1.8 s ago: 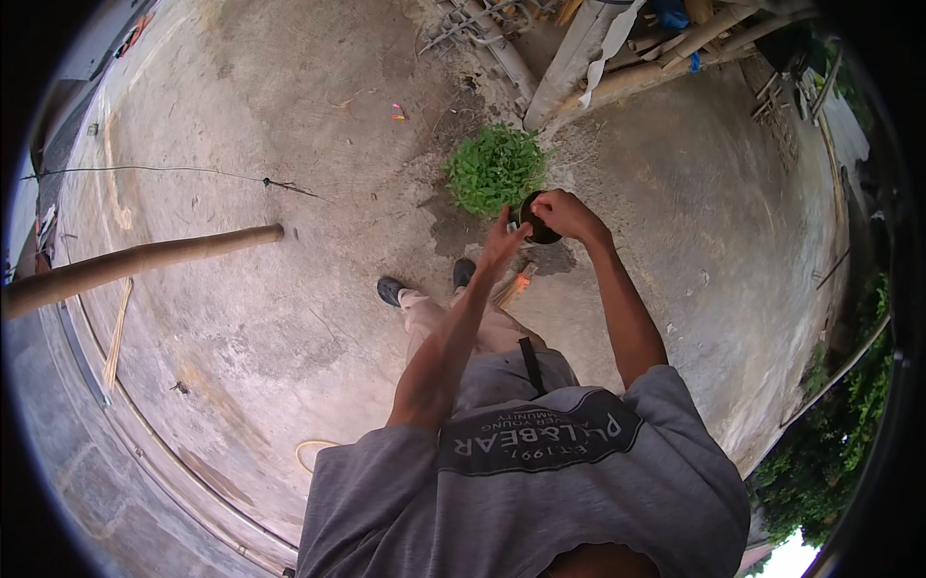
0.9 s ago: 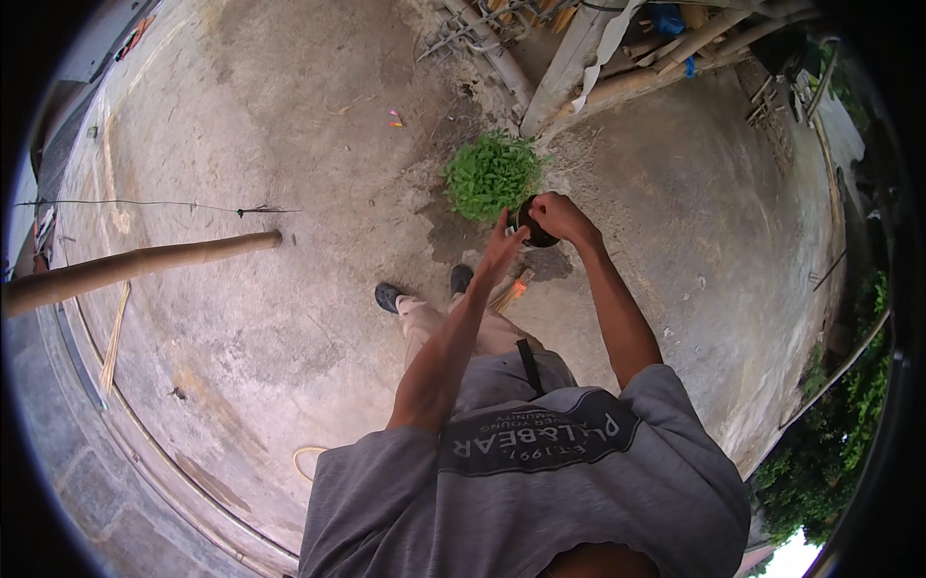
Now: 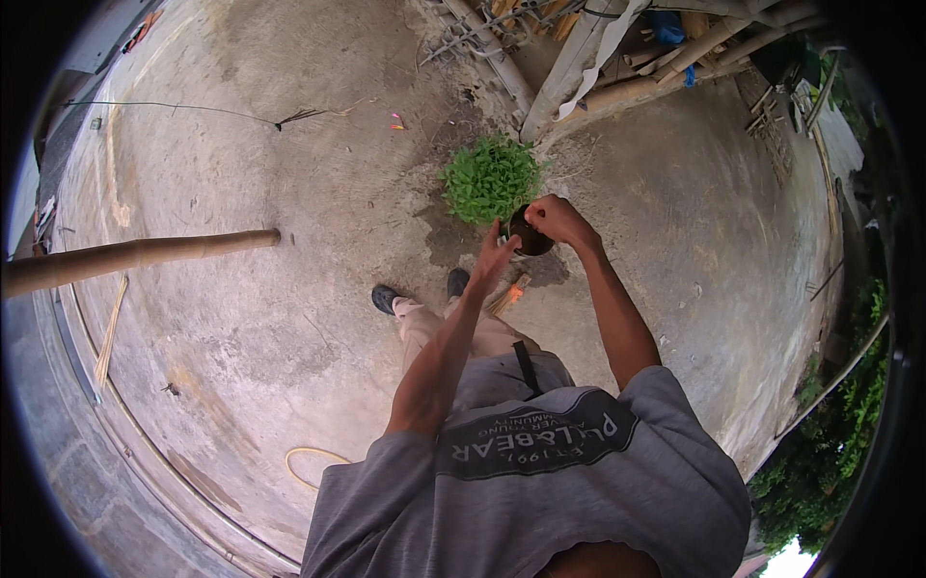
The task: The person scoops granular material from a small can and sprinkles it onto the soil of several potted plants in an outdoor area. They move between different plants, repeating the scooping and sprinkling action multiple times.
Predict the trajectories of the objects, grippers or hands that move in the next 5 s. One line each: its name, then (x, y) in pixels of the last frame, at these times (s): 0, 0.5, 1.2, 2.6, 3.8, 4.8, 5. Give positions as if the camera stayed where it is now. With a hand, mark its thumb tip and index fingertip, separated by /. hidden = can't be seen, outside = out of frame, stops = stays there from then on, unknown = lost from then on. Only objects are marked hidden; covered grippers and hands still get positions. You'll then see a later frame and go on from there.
small dark metal can: (530, 231) (525, 237) (516, 240) (504, 236) (523, 232) stops
left hand: (518, 238)/(496, 223) (513, 244)/(490, 231) (502, 244)/(487, 232) (496, 251)/(475, 225) (512, 239)/(492, 223) (508, 237)/(486, 226) (509, 236)/(483, 222)
right hand: (529, 214)/(532, 218) (538, 166)/(534, 166) (515, 206)/(519, 221) (506, 207)/(505, 204) (510, 218)/(516, 230) (513, 234)/(511, 223) (526, 183)/(525, 181)

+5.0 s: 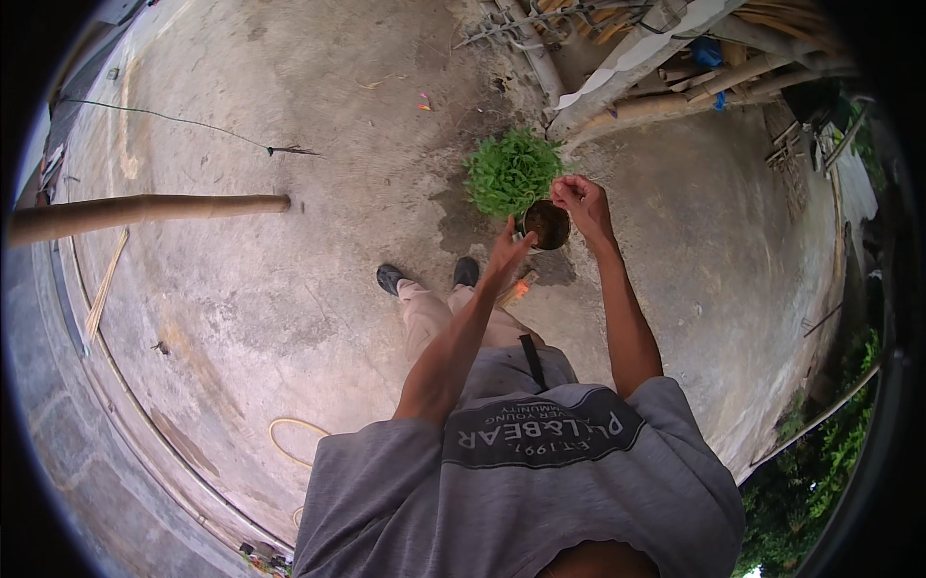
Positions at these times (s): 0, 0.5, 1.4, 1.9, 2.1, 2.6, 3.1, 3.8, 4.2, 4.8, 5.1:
small dark metal can: (546, 225) (557, 222) (557, 230) (544, 229) (541, 230) (553, 232) (552, 234) (563, 237) (567, 239) (561, 236) (558, 233)
left hand: (531, 234)/(505, 216) (545, 233)/(520, 211) (545, 239)/(520, 217) (534, 237)/(508, 221) (531, 239)/(505, 222) (541, 240)/(517, 222) (537, 243)/(511, 222) (552, 244)/(529, 226) (558, 246)/(534, 224) (549, 243)/(527, 224) (548, 241)/(526, 221)
right hand: (558, 185)/(557, 182) (548, 218)/(553, 228) (541, 224)/(542, 237) (562, 158)/(555, 166) (557, 171)/(555, 177) (544, 224)/(547, 232) (559, 176)/(551, 186) (579, 188)/(573, 201) (565, 224)/(566, 233) (575, 159)/(570, 165) (551, 225)/(557, 232)

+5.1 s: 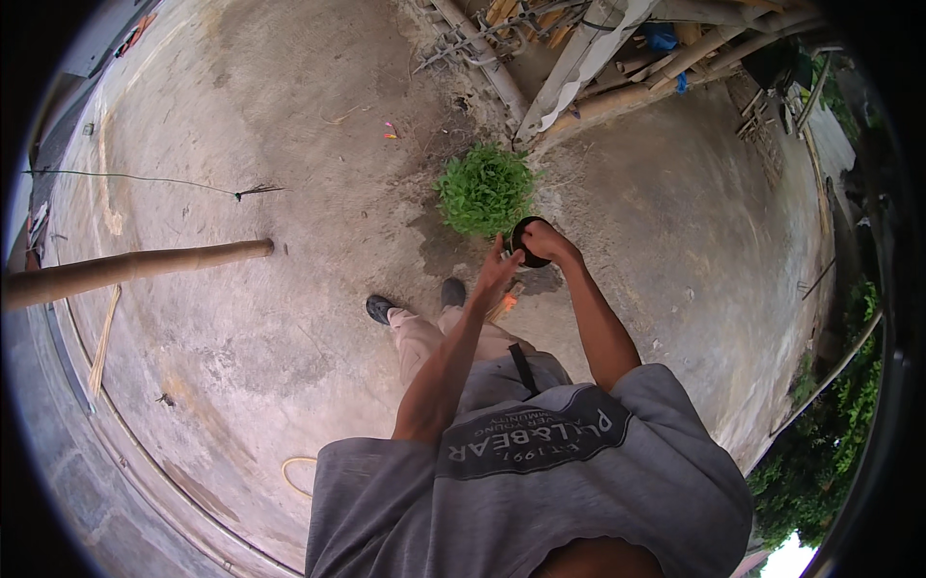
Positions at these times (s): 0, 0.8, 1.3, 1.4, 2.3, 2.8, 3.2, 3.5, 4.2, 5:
right hand: (523, 236)/(529, 242) (527, 235)/(536, 243) (537, 185)/(528, 200) (542, 170)/(536, 178) (528, 225)/(524, 237) (542, 194)/(538, 206) (531, 240)/(533, 245) (524, 233)/(520, 243) (550, 226)/(548, 229) (521, 237)/(522, 244)

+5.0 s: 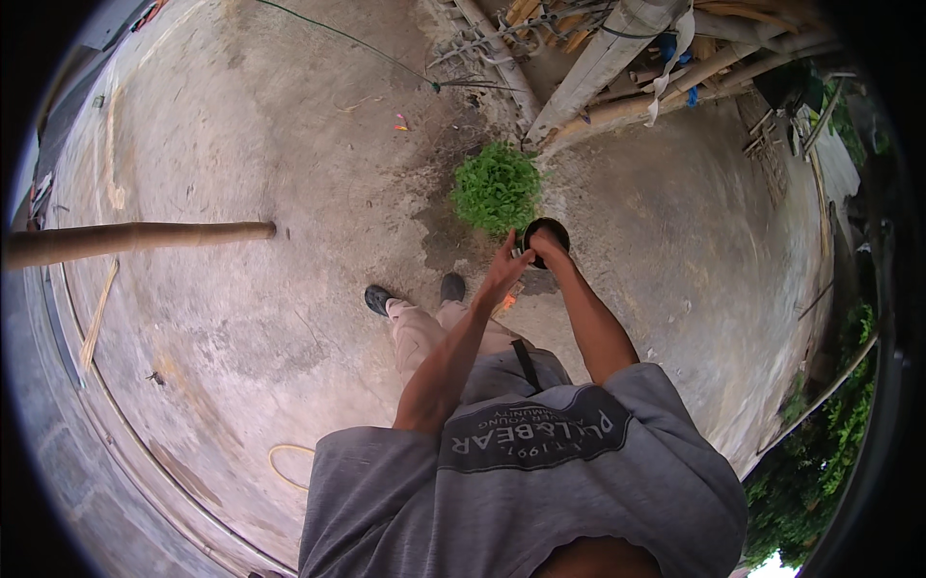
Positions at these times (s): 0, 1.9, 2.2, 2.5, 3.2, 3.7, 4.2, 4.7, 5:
small dark metal can: (546, 241) (539, 244) (539, 244) (525, 246) (523, 240) (500, 238) (503, 233) (508, 237) (513, 232)
left hand: (533, 252)/(511, 230) (525, 250)/(503, 236) (530, 255)/(504, 239) (520, 255)/(496, 242) (509, 250)/(485, 235) (491, 248)/(464, 238) (496, 242)/(473, 230) (500, 244)/(480, 235) (500, 242)/(487, 231)
right hand: (526, 235)/(526, 242) (553, 190)/(551, 200) (528, 246)/(531, 251) (519, 239)/(523, 249) (508, 238)/(511, 244) (497, 195)/(495, 210) (498, 222)/(495, 231) (505, 200)/(504, 214) (522, 226)/(531, 224)

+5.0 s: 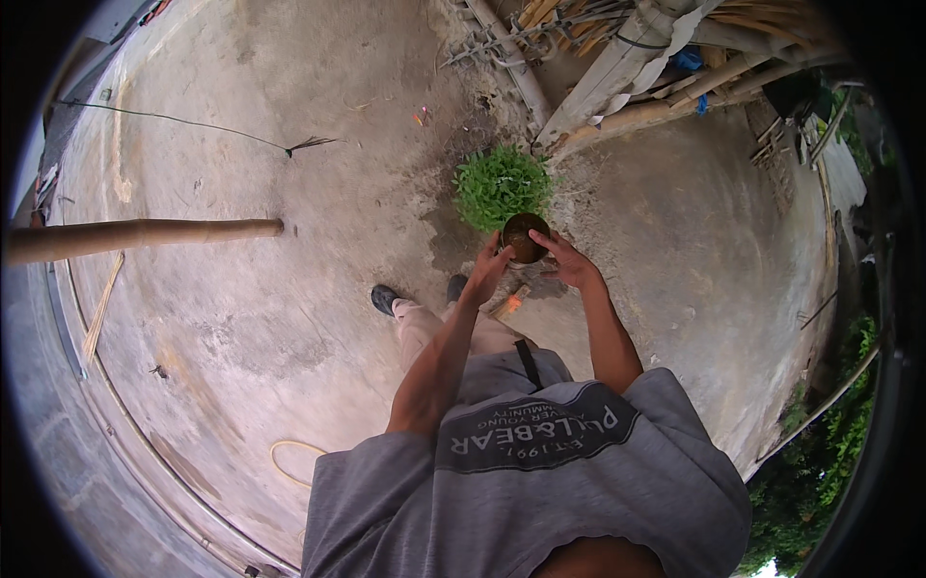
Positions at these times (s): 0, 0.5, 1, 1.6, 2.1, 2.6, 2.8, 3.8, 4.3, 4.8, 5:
small dark metal can: (525, 238) (532, 243) (534, 260) (544, 238) (564, 223) (555, 219) (530, 227) (495, 230) (498, 230) (491, 230) (488, 226)
left hand: (511, 248)/(499, 236) (545, 256)/(534, 241) (538, 271)/(535, 263) (556, 223)/(552, 236) (532, 186)/(527, 180) (536, 209)/(529, 211) (519, 225)/(494, 210) (485, 230)/(459, 224) (488, 236)/(462, 220) (481, 232)/(452, 223) (480, 227)/(452, 222)
right hand: (534, 234)/(542, 231) (544, 255)/(559, 240) (544, 272)/(558, 253) (551, 246)/(556, 234) (567, 235)/(592, 235) (574, 232)/(561, 223) (555, 217)/(557, 215) (542, 171)/(540, 170) (491, 239)/(489, 239) (534, 225)/(526, 220) (540, 195)/(541, 192)

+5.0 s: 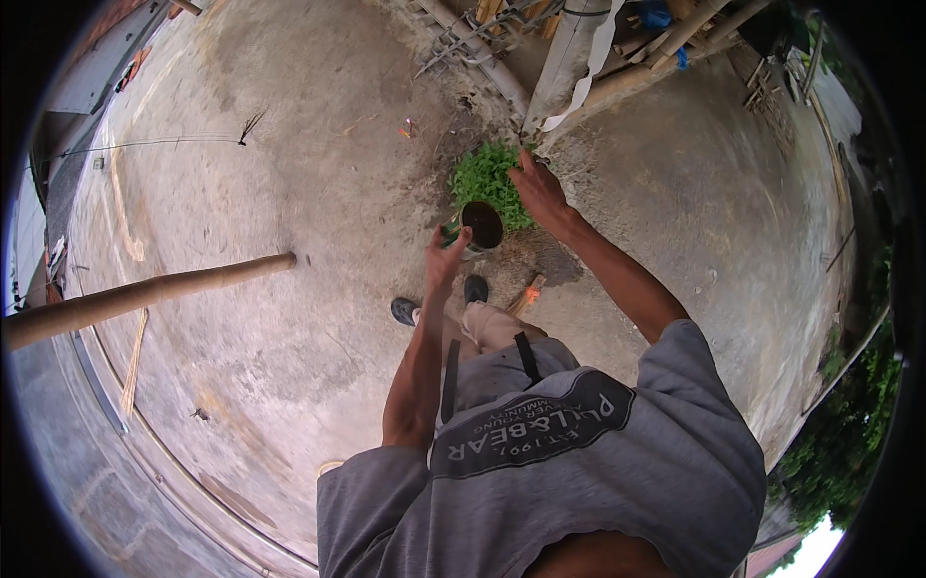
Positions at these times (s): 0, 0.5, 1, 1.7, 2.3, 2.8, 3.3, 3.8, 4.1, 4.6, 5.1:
small dark metal can: (479, 227) (482, 231) (490, 232) (491, 238) (495, 240) (496, 246) (495, 244) (483, 252) stops
left hand: (469, 230)/(445, 229) (470, 239)/(447, 232) (475, 237)/(456, 230) (475, 245)/(456, 238) (479, 244)/(462, 241) (479, 249)/(462, 244) (479, 252)/(463, 244) (467, 257)/(453, 252) stops
right hand: (522, 186)/(523, 183) (467, 242)/(477, 243) (516, 148)/(524, 165) (475, 243)/(478, 247) (511, 185)/(519, 202) (497, 220)/(497, 229) (479, 242)/(488, 251) (517, 181)/(522, 189) (483, 234)/(482, 242) (476, 231)/(482, 245) (495, 203)/(493, 215)

